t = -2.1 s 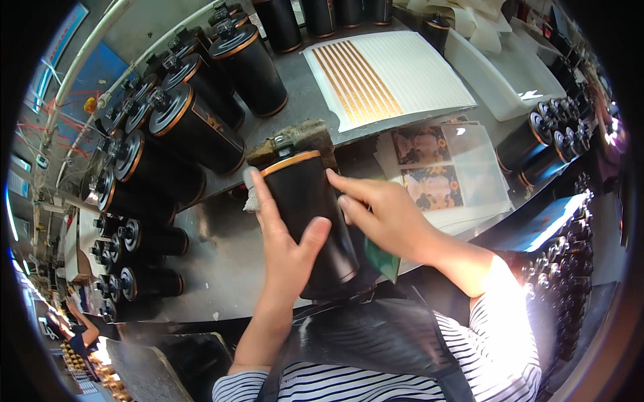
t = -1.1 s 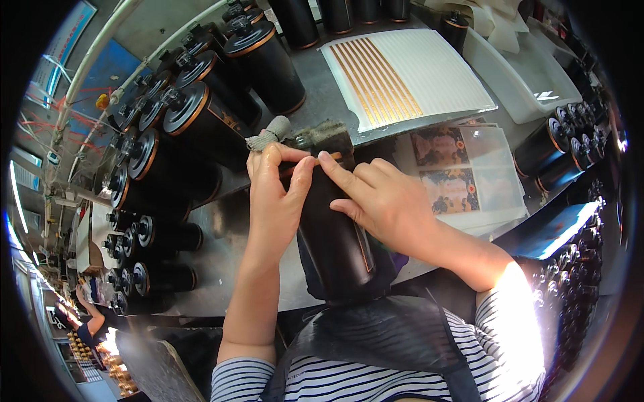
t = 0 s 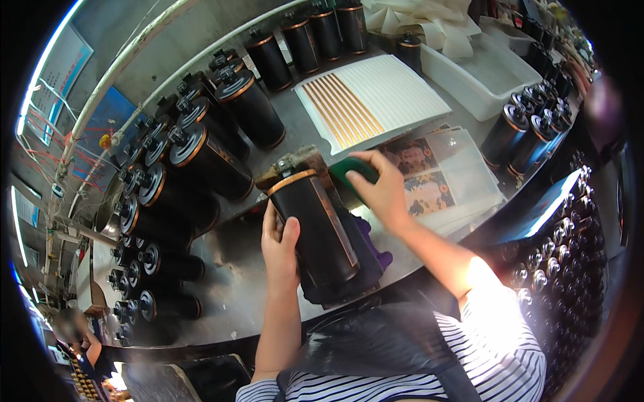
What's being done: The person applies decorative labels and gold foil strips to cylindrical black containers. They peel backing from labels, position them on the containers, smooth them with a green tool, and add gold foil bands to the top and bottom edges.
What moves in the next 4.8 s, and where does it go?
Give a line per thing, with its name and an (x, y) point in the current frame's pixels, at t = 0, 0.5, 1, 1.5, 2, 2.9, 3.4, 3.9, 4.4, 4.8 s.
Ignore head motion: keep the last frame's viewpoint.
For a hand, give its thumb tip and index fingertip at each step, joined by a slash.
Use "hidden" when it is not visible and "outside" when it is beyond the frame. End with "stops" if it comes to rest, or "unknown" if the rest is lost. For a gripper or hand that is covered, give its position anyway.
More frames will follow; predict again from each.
green smoothing scraper: (352, 173) (352, 181) (302, 220) (427, 156) (422, 195) (396, 294) (395, 292) (394, 289) (393, 290) (397, 286)
gold foil strip: (358, 100) (358, 100) (358, 100) (358, 100) (378, 220) (353, 279) (353, 279) (368, 274) (376, 271) (374, 266)
left hand: (295, 217)/(282, 196) (320, 211)/(327, 176) (299, 228)/(293, 204) (323, 216)/(329, 183) (375, 270)/(386, 269) (325, 288)/(313, 293) (320, 284)/(311, 279) (322, 279)/(302, 249) (337, 306)/(337, 285) (335, 305)/(334, 283)
right hand: (346, 175)/(347, 158) (349, 172)/(351, 162) (309, 222)/(296, 205) (396, 142)/(388, 129) (396, 276)/(390, 260) (359, 274)/(367, 270) (359, 271)/(368, 267) (363, 270)/(372, 265) (363, 270)/(372, 264) (364, 267)/(375, 261)

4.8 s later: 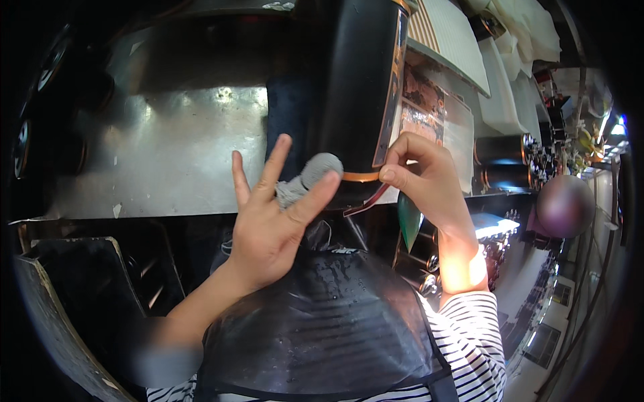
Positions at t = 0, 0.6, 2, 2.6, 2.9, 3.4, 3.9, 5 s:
black cylindrical container with dragon label: (362, 88) (356, 80) (343, 91) (349, 92) (351, 87) (347, 93) (348, 92) (351, 84)
gold foil strip: (361, 177) (357, 174) (322, 187) (328, 186) (323, 187) (337, 186) (316, 185) (347, 185)
left hand: (306, 209)/(335, 175) (347, 200)/(380, 185) (340, 205)/(369, 194) (310, 214)/(324, 181) (347, 198)/(377, 166) (316, 218)/(339, 195) (319, 191)/(296, 122) (316, 212)/(347, 193)
right hand: (376, 173)/(389, 173) (390, 150)/(380, 168) (379, 167)/(378, 173) (370, 176)/(379, 176) (391, 159)/(382, 170) (373, 170)/(377, 176) (368, 178)/(378, 180) (380, 172)/(375, 175)

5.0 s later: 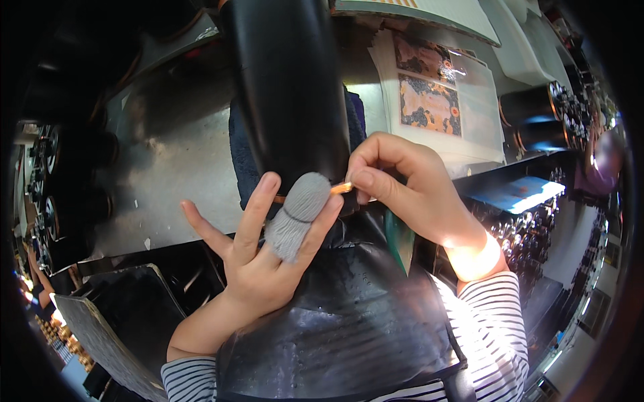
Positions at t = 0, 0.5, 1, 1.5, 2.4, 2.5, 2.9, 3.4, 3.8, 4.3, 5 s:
black cylindrical container with dragon label: (290, 88) (286, 88) (288, 86) (283, 87) (281, 91) (282, 84) (282, 87) (281, 85) (277, 91) (272, 94) (290, 96)
green smoothing scraper: (396, 239) hidden hidden hidden (375, 190) (349, 214) (361, 208) (353, 219) (360, 215) (383, 196) (443, 144)
gold foil strip: (337, 189) (312, 193) (321, 195) (320, 196) (307, 194) (323, 186) (300, 196) (321, 190) (303, 201) (303, 202) (309, 203)
left hand: (303, 226)/(326, 204) (324, 195)/(261, 98) (322, 191)/(233, 97) (321, 195)/(232, 101) (303, 189)/(238, 104) (307, 184)/(256, 93) (309, 187)/(234, 95) (315, 189)/(238, 93) (311, 190)/(229, 103) (288, 196)/(223, 115) outside
right hand: (352, 177)/(352, 178) (373, 204)/(361, 179) (361, 208)/(342, 186) (367, 208)/(346, 184) (375, 177)/(378, 163) (359, 200)/(362, 180) (368, 192)/(370, 178) (362, 199)/(366, 185) (364, 201)/(371, 183) (378, 183)/(382, 173) (452, 128)/(454, 124)

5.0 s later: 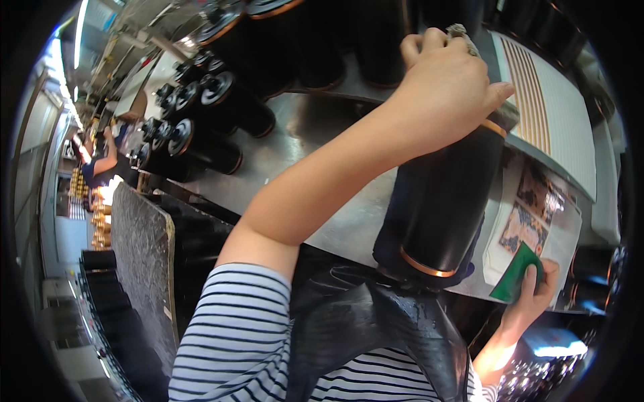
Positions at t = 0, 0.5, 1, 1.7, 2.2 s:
black cylindrical container with dragon label: (451, 191) (455, 183) (449, 219) (173, 182) (166, 185)
green smoothing scraper: (517, 273) (517, 256) (525, 273) (524, 226) (489, 192)
gold foil strip: (427, 267) (430, 259) (431, 298) (206, 193) hidden
left hand: (505, 111)/(476, 98) (487, 102)/(464, 86) (460, 153)/(438, 134) (157, 167)/(153, 170) (92, 213)/(90, 209)
right hand: (529, 264)/(532, 261) (538, 247)/(539, 244) (538, 267)/(539, 262) (541, 212)/(540, 205) (489, 168)/(493, 158)

